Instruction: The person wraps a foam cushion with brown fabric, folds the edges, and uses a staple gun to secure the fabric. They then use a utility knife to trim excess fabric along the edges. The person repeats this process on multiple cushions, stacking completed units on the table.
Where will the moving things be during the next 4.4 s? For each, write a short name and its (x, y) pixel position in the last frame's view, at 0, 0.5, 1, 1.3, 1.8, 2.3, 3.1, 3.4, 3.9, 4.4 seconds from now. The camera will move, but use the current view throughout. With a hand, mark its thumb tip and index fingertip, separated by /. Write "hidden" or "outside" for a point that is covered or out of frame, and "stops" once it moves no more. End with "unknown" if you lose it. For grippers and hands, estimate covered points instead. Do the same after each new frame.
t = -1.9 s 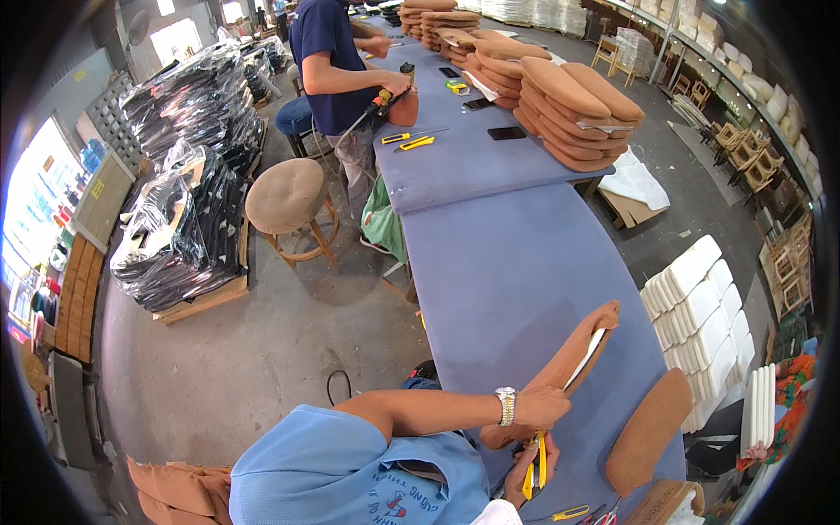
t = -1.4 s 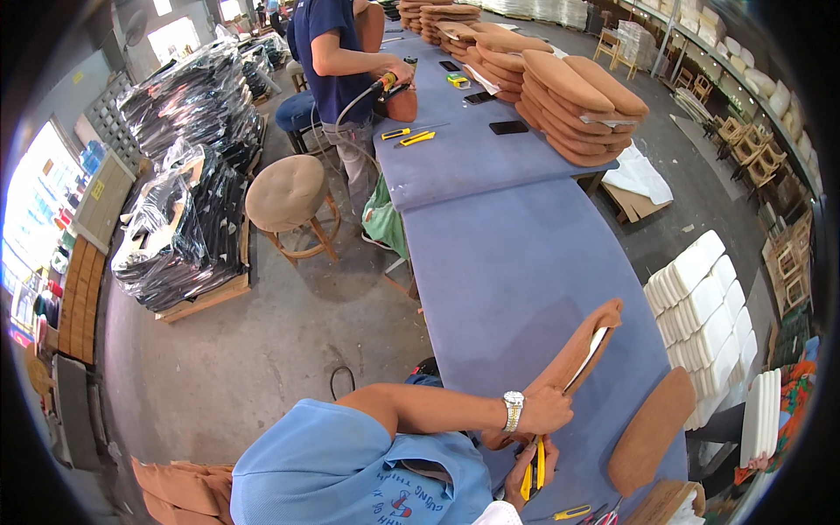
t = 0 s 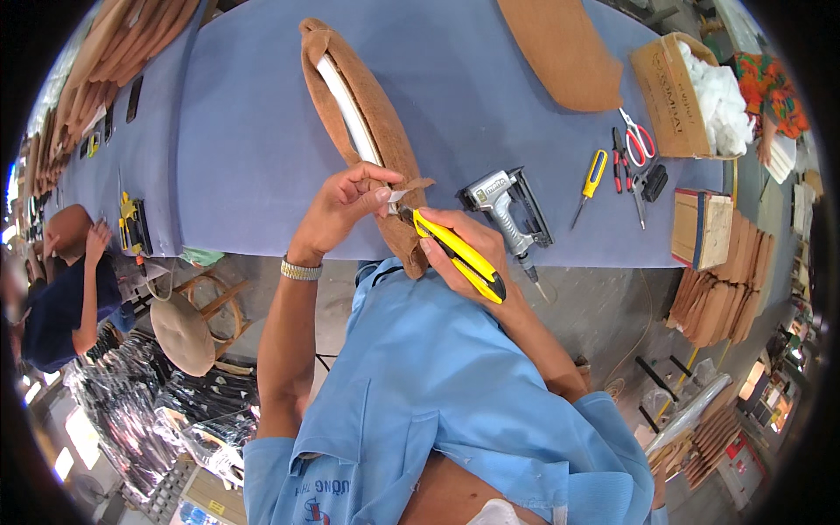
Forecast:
brown fabric-covered foam cushion: (364, 131) (365, 130) (365, 142) (364, 144) (361, 133) (367, 132) (377, 131) (387, 121) stops
yellow and black utility knife: (458, 255) (463, 260) (454, 253) (455, 253) (452, 261) (458, 260) (471, 263) (476, 259) (480, 262) (488, 286)
thin strip of brown fabric: (409, 188) (429, 174) (429, 174) (429, 174) (430, 177) (433, 177) (428, 176) (437, 170) stops
left hand: (389, 191)/(399, 178) (418, 249)/(416, 213) (391, 256)/(381, 252) (382, 275)/(382, 266) (396, 209)/(402, 188) (408, 208)/(405, 190) (414, 181)/(408, 185) (430, 176)/(423, 175) (436, 172)/(425, 120) (436, 167)/(415, 114)
right hand: (427, 242)/(426, 212) (427, 243)/(426, 214) (423, 241)/(419, 216) (424, 239)/(422, 214) (423, 247)/(419, 219) (428, 248)/(427, 222) (445, 248)/(448, 219) (450, 242)/(457, 212) (456, 245)/(460, 215) (461, 272)/(466, 243)

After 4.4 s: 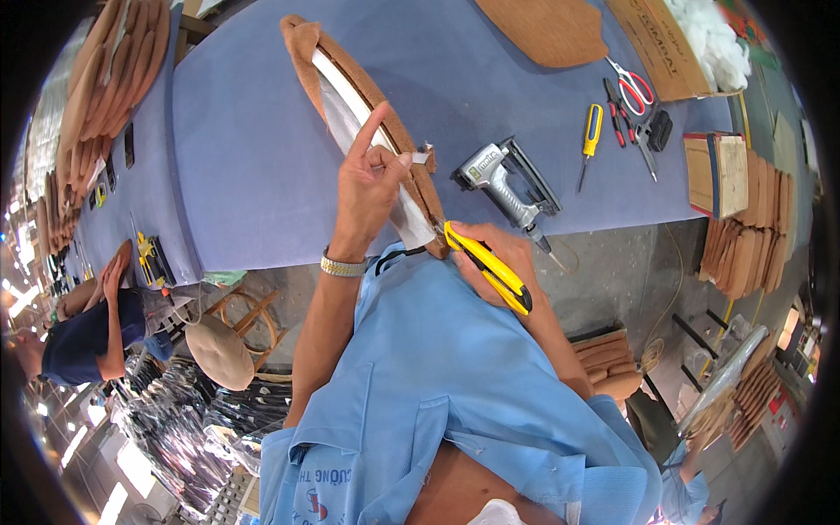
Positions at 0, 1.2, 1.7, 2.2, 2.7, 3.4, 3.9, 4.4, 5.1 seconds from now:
brown fabric-covered foam cushion: (365, 118) (326, 159) (329, 166) (329, 166) (329, 166) (329, 166) (329, 166) (329, 166) (323, 175)
yellow and black utility knife: (488, 266) (557, 135) stops
thin strip of brown fabric: (419, 157) (338, 177) (369, 246) (348, 287) (330, 308) (316, 295) (313, 262) hidden hidden
left hand: (413, 156)/(383, 107) (324, 208)/(305, 177) (360, 252)/(380, 227) (313, 302)/(323, 281) (320, 318)/(327, 299) (320, 305)/(321, 304) (316, 266)/(320, 265) (346, 278)/(349, 278) (321, 219)/(312, 217)
right hand: (457, 256)/(456, 226) (526, 155)/(537, 143) (350, 263)/(356, 240) (366, 302)/(357, 284) (328, 311)/(329, 310) (338, 305)/(340, 275) (433, 312)/(440, 299) (437, 277)/(442, 267) (414, 150)/(420, 151)

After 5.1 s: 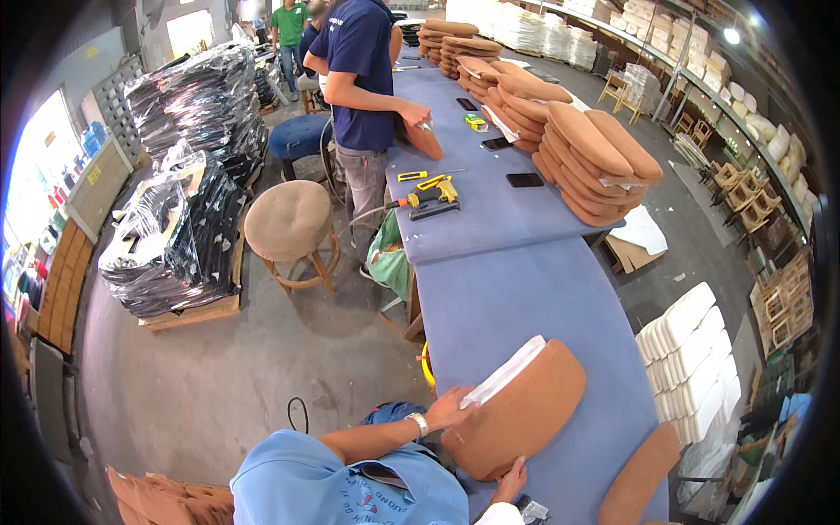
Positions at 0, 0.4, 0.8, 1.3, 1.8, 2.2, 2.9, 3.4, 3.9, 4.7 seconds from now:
brown fabric-covered foam cushion: (516, 407) (550, 413) (566, 433) (594, 429) (570, 429) (618, 401) (618, 414) (585, 422) (578, 434) (520, 391)
left hand: (477, 404)/(468, 389) (524, 402)/(506, 404) (537, 422)/(537, 426) (605, 398)/(605, 389) (589, 395)/(590, 393) (619, 409)/(633, 364) (600, 420)/(599, 370) (541, 436)/(546, 386) (499, 452)/(513, 403) (492, 342)/(478, 308)
right hand: (521, 459)/(515, 460) (542, 444)/(558, 438) (530, 456)/(554, 447) (558, 432)/(584, 430) (605, 401)/(610, 400) (605, 428)/(631, 399) (632, 367)/(623, 365) (613, 417)/(599, 405) (684, 430)/(673, 407) (540, 441)/(529, 436)

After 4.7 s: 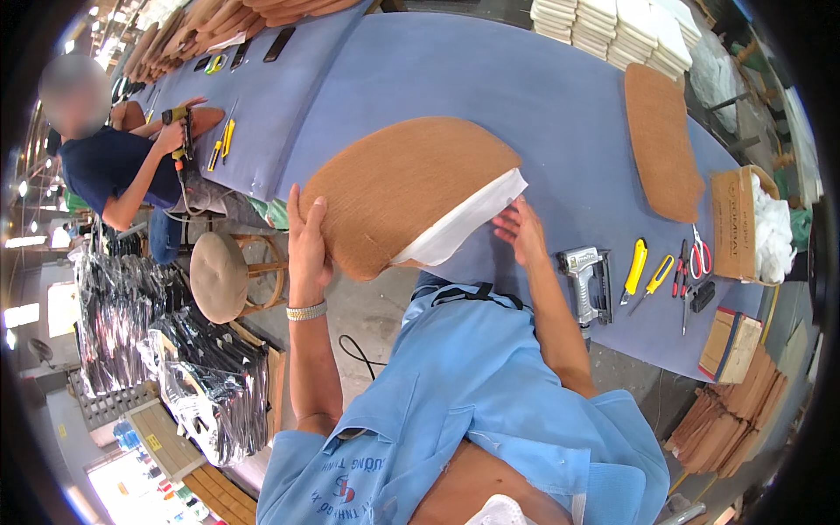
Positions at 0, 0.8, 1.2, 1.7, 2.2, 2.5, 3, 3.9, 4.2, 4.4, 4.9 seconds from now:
brown fabric-covered foam cushion: (409, 194) (437, 189) (436, 126) (463, 239) (461, 209) (464, 198) (478, 199) (487, 212) (497, 226) (492, 234) (514, 232)
left hand: (322, 199)/(300, 185) (354, 243)/(363, 231) (425, 242)/(397, 218) (394, 241)/(380, 219) (355, 191)/(383, 201) (356, 187)/(385, 196) (362, 193)/(386, 201) (395, 252)/(399, 262) (416, 263)/(404, 273) (416, 256)/(414, 245) (567, 207)/(585, 182)
right hand: (518, 196)/(508, 199) (482, 135)/(477, 146) (451, 143)/(450, 102) (465, 225)/(464, 214) (446, 167)/(474, 173) (447, 161)/(470, 168) (526, 138)/(528, 131) (601, 138)/(592, 137) (637, 240)/(642, 232) (642, 275)/(649, 271) (614, 265)/(630, 270)

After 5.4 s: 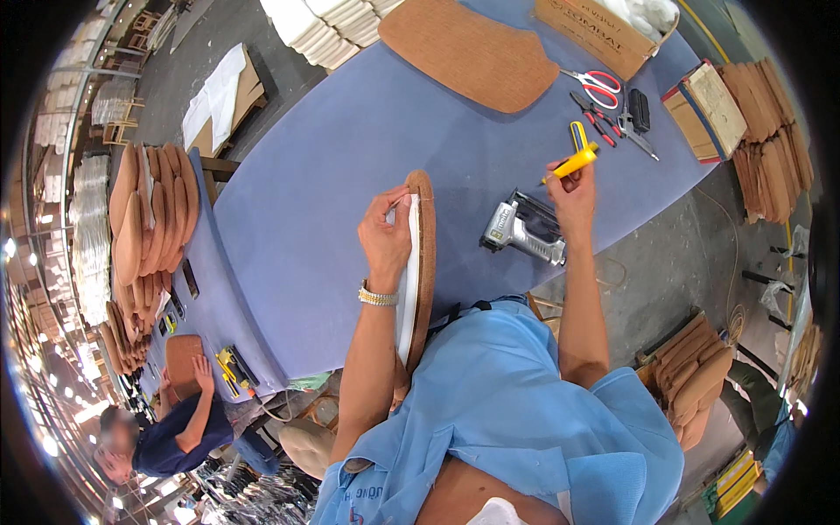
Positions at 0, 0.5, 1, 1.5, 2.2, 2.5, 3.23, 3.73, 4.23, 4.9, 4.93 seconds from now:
brown fabric-covered foam cushion: (415, 282) (408, 284) (406, 284) (406, 286) (408, 284) (407, 285) (410, 288) (411, 286) (423, 276) (443, 271) (444, 271)
yellow and black utility knife: (571, 164) (479, 224) (448, 239) (439, 237) (443, 236) (440, 235) (445, 240) (453, 243) (515, 159) (530, 187) (530, 187)
left hand: (408, 196)/(405, 192) (401, 199)/(395, 189) (395, 197)/(395, 182) (391, 198)/(393, 183) (397, 199)/(398, 184) (396, 201)/(396, 185) (400, 202)/(400, 186) (401, 197)/(402, 183) (417, 188)/(414, 184) (439, 212)/(426, 189) (436, 210)/(424, 188)
right hand: (549, 172)/(560, 162) (451, 212)/(449, 191) (419, 225)/(422, 203) (414, 223)/(416, 202) (416, 219)/(422, 202) (414, 216)/(424, 205) (422, 221)/(430, 214) (427, 228)/(434, 217) (514, 175)/(525, 151) (434, 189)/(438, 181) (432, 188)/(437, 180)

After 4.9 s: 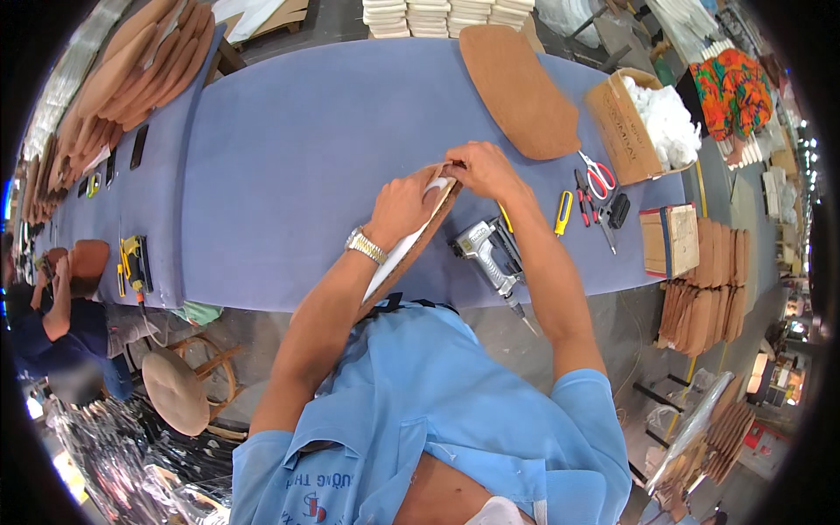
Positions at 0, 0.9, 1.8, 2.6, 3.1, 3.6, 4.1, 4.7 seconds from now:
brown fabric-covered foam cushion: (411, 247) (361, 246) (354, 186) (382, 260) (363, 253) (374, 253) (348, 245) (370, 215)
left hand: (435, 190)/(433, 167) (413, 169)/(419, 157) (368, 116)/(365, 116) (466, 255)/(460, 240) (446, 248)/(437, 230) (330, 322)/(323, 311) (390, 294)/(384, 280) (378, 239)/(360, 222)
right hand: (442, 170)/(448, 166) (505, 174)/(506, 171) (460, 154)/(461, 134) (470, 163)/(442, 159) (437, 162)/(421, 147) (448, 169)/(435, 148) (421, 188)/(410, 168) (396, 208)/(388, 194)

